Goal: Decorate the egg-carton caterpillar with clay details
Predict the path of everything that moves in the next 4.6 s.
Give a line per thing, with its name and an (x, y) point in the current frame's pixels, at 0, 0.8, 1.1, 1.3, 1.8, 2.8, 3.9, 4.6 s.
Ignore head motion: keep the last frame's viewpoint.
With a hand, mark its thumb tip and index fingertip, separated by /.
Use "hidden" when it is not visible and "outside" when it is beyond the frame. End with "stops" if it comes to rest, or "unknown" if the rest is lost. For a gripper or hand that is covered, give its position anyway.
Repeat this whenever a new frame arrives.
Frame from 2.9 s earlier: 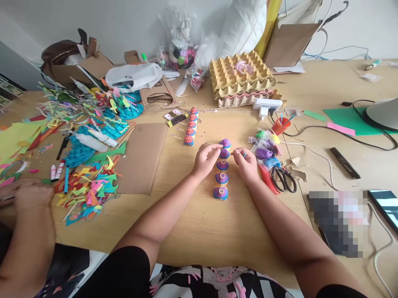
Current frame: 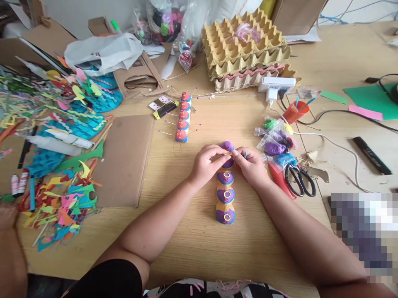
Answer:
right hand: (232, 150)/(235, 162) (238, 147)/(239, 162) (233, 150)/(233, 156) (236, 148)/(236, 158) (232, 150)/(234, 156) (233, 151)/(241, 167) (230, 153)/(230, 158) (230, 152)/(230, 163)

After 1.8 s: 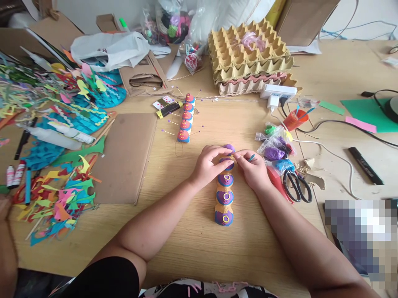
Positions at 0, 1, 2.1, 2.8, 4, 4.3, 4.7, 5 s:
right hand: (234, 153)/(234, 159) (235, 154)/(241, 171) (232, 156)/(231, 161) (231, 155)/(230, 165) (232, 157)/(229, 159) (231, 157)/(228, 158) (232, 156)/(230, 162) (231, 157)/(229, 162)

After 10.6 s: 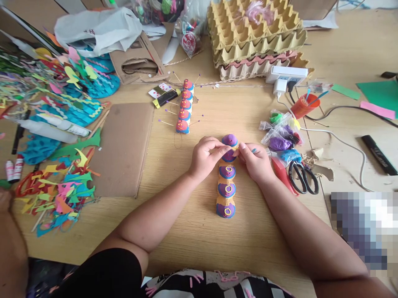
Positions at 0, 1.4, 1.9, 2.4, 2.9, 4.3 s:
left hand: (231, 146)/(228, 149) (234, 150)/(233, 145) (229, 145)/(229, 145) (232, 149)/(231, 140) (229, 142)/(225, 136) (230, 144)/(224, 138)
right hand: (238, 143)/(234, 156) (235, 146)/(235, 154) (236, 145)/(235, 150) stops

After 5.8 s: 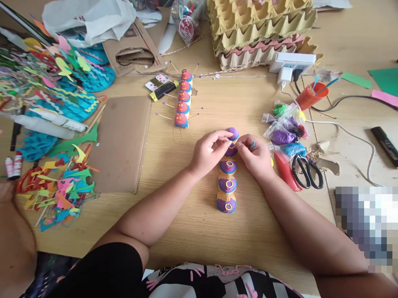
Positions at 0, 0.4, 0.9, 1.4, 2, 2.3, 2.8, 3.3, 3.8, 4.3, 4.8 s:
left hand: (230, 142)/(233, 136) (229, 143)/(234, 138) (228, 138)/(228, 134) (222, 131)/(222, 146) (227, 139)/(226, 144) (227, 140)/(228, 143) (227, 140)/(229, 142) stops
right hand: (237, 143)/(238, 148) (234, 143)/(237, 148) (235, 141)/(240, 146) (239, 138)/(242, 146) (240, 140)/(240, 145) (243, 148)/(241, 146) (241, 148)/(240, 148) (238, 146)/(238, 147) (235, 144)/(238, 145) stops

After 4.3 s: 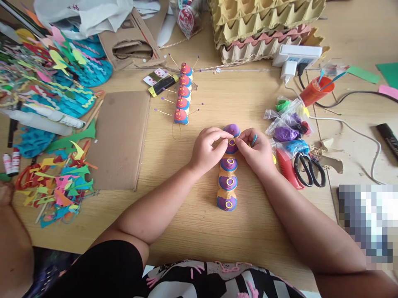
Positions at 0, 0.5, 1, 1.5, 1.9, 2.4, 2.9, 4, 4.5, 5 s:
left hand: (226, 139)/(232, 139) (228, 139)/(232, 139) (228, 139)/(232, 139) (229, 139)/(233, 139) (228, 137)/(232, 139) (228, 135)/(231, 139) (225, 130)/(228, 141) stops
right hand: (236, 140)/(239, 142) (235, 140)/(239, 142) (235, 140)/(238, 142) (235, 140)/(238, 142) (233, 139)/(238, 141) (229, 139)/(237, 140) (233, 137)/(234, 137) (232, 138)/(230, 141) (241, 135)/(236, 137) (249, 146)/(248, 128)

